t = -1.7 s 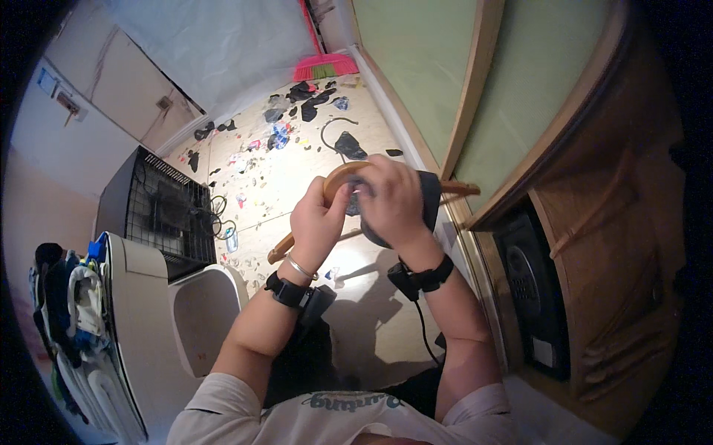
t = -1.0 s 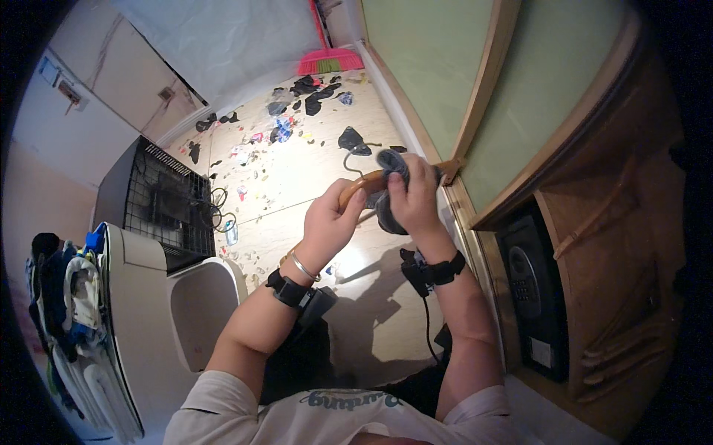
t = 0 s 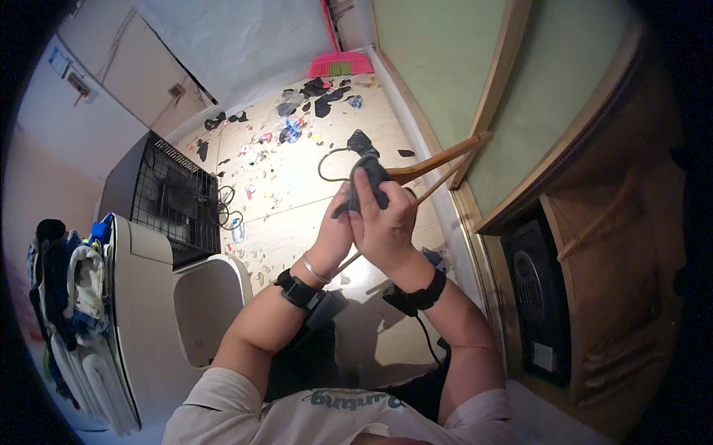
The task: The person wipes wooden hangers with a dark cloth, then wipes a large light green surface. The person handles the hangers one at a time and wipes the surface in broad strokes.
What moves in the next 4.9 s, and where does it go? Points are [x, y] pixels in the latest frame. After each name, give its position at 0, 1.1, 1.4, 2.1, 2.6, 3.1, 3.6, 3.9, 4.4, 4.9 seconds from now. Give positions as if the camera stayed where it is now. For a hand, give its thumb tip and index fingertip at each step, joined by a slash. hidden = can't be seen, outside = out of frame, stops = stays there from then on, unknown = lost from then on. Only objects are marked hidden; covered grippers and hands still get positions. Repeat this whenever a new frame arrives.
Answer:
wooden hanger: [384, 180] [361, 182] [354, 176] [364, 180] [348, 181] [371, 196] [370, 205] [358, 214] [362, 205] [379, 190]
dark grey cloth: [368, 184] [387, 218] [414, 188] [392, 207] [369, 225] [377, 190] [395, 169] [389, 161] [395, 146] [411, 167]
left hand: [338, 183]/[370, 179] [357, 181]/[363, 187] [354, 173]/[368, 172] [352, 170]/[375, 177] [330, 164]/[355, 168] [361, 177]/[383, 178] [351, 188]/[382, 181] [344, 195]/[376, 188] [341, 190]/[378, 189] [364, 209]/[388, 180]
right hand: [357, 209]/[364, 163] [372, 201]/[377, 195] [411, 174]/[411, 177] [394, 206]/[403, 175] [368, 227]/[369, 218] [378, 204]/[378, 179] [395, 184]/[389, 153] [369, 197]/[362, 177] [383, 190]/[373, 170] [409, 162]/[417, 140]

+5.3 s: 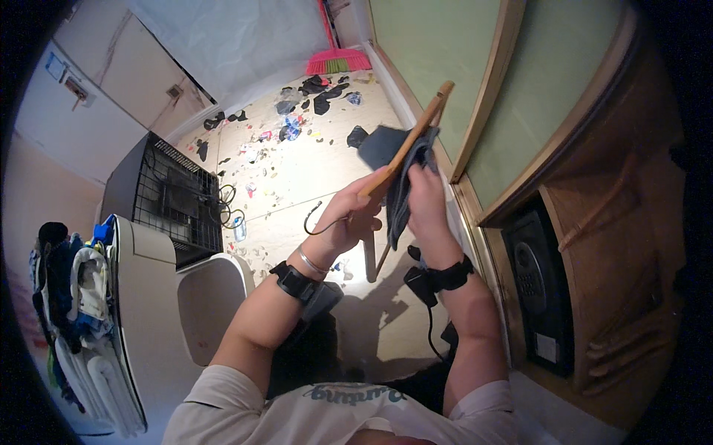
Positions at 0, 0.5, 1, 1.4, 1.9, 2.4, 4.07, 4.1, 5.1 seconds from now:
wooden hanger: [382, 178] [335, 173] [304, 172] [281, 152] [390, 130] [607, 292] [654, 305] stops
wooden hanger: [617, 191] [617, 191] [617, 191] [617, 191] [617, 191] [617, 191] [611, 189] [610, 189] [603, 232]
dark grey cloth: [403, 167] [361, 192] [370, 206] [390, 193] [434, 256] [502, 330] [567, 295] [571, 290] [526, 255]
left hand: [364, 199]/[387, 171] [324, 174]/[333, 145] [300, 155]/[310, 133] [290, 149]/[310, 121] [388, 206]/[414, 143] [564, 290]/[582, 265] [555, 236]/[552, 224] [553, 239]/[550, 227] [486, 258]/[492, 259]
right hand: [410, 160]/[402, 151] [346, 221]/[351, 188] [375, 237]/[373, 216] [391, 227]/[384, 204] [448, 244]/[449, 229] [514, 297]/[530, 276] [600, 283]/[602, 281] [608, 284]/[609, 279] [520, 246]/[529, 235]

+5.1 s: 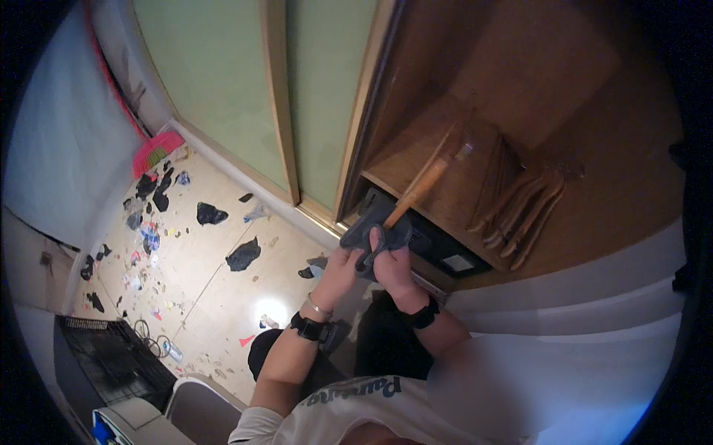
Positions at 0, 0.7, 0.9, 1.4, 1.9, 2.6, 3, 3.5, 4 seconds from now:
wooden hanger: [435, 169] [466, 186] [467, 173] [474, 196] [462, 191] [468, 194] [468, 191] [466, 180] [419, 206]
dark grey cloth: [381, 228] [381, 254] [397, 259] [385, 242] [391, 249] [401, 241] [418, 230] [455, 219] [410, 249]
left hand: [356, 247]/[362, 243] [355, 240]/[380, 238] [359, 234]/[368, 227] [368, 241]/[372, 234] [349, 234]/[374, 235] [362, 242]/[376, 246] [376, 250]/[378, 248] [390, 262]/[385, 256] [363, 254]/[364, 235]
right hand: [372, 226]/[375, 213] [369, 258]/[373, 240] [397, 237]/[405, 227] [372, 278]/[372, 246] [376, 283]/[365, 264] [392, 262]/[395, 245] [407, 240]/[432, 212] [473, 199]/[480, 195] [416, 239]/[424, 221]

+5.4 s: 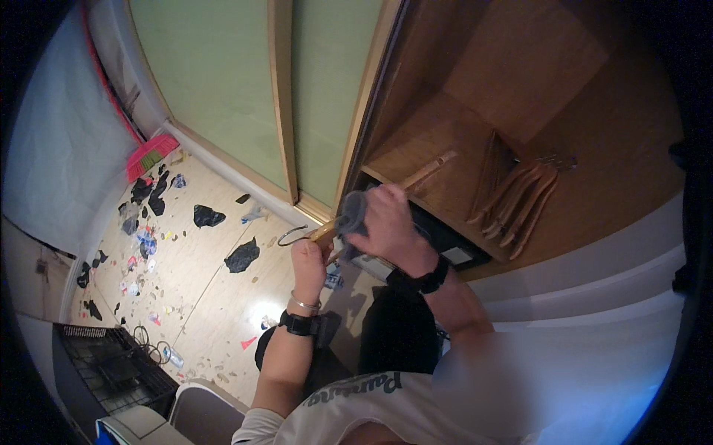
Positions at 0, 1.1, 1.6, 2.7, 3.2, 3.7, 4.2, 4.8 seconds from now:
wooden hanger: [329, 230] [313, 227] [304, 221] [219, 231] [248, 226] [230, 234] [249, 227] [230, 221]
dark grey cloth: [352, 220] [387, 184] [387, 171] [292, 236] [292, 171] [271, 169] [273, 154] [240, 229]
left hand: [310, 237]/[330, 234] [277, 238]/[306, 236] [265, 234]/[305, 245] [203, 260]/[245, 252] [224, 249]/[268, 252] [209, 262]/[252, 251] [223, 255]/[266, 249] [226, 241]/[234, 220]
right hand: [345, 235]/[353, 208] [393, 161]/[402, 149] [420, 137]/[414, 124] [299, 220]/[299, 215] [295, 120]/[295, 118] [277, 145]/[280, 131] [277, 133]/[274, 132] [247, 235]/[245, 231]

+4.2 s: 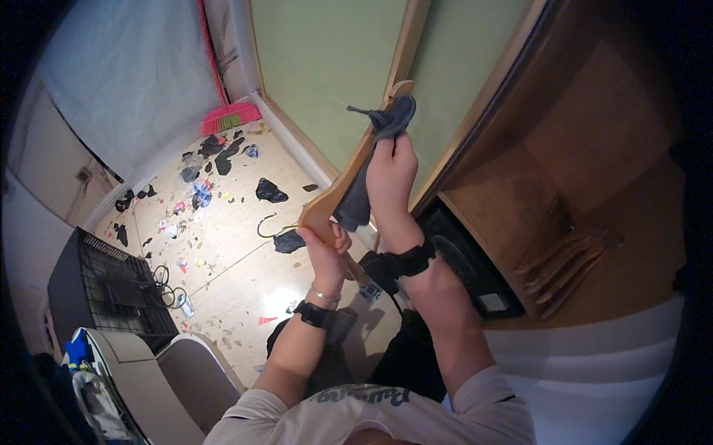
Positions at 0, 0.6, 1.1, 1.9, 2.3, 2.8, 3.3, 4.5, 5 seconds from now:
wooden hanger: [323, 209] [306, 198] [271, 200] [291, 196] [325, 203] [295, 198] [422, 197] [549, 191] [572, 227]
dark grey cloth: [373, 150] [317, 208] [333, 256] [352, 236] [406, 146] [354, 234] [386, 232] [523, 274] [524, 301]
left hand: [290, 226]/[332, 235] [300, 213]/[310, 199] [258, 216]/[276, 198] [277, 211]/[300, 199] [309, 210]/[333, 209] [279, 209]/[307, 199] [344, 229]/[345, 219] [508, 238]/[499, 232] [525, 271]/[530, 249]
right hand: [384, 133]/[378, 131] [322, 215]/[320, 211] [345, 268]/[336, 258] [362, 243]/[360, 228] [416, 138]/[428, 126] [364, 237]/[367, 221] [358, 252]/[346, 219] [524, 282]/[525, 272] [524, 307]/[527, 293]

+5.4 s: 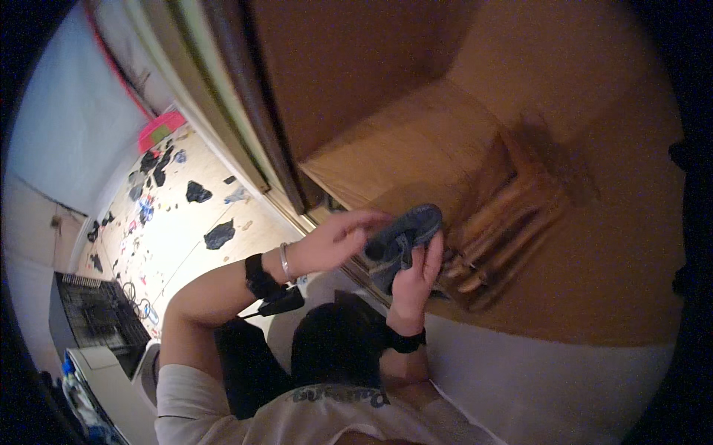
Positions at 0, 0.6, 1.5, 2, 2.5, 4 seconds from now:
dark grey cloth: [401, 239] [259, 198] [278, 152] [292, 182] [305, 211] [293, 219]
light green sliding door: [217, 89] [217, 89] [217, 89] [217, 89] [217, 89] [246, 120]
left hand: [374, 241]/[384, 217] [258, 193]/[261, 188] [300, 179]/[298, 149] [310, 199]/[307, 180] [299, 233]/[292, 204] [281, 224]/[279, 210]
right hand: [408, 238]/[414, 217] [265, 207]/[280, 183] [302, 199]/[300, 185] [312, 218]/[305, 206] [302, 218]/[308, 209] [307, 206]/[307, 199]

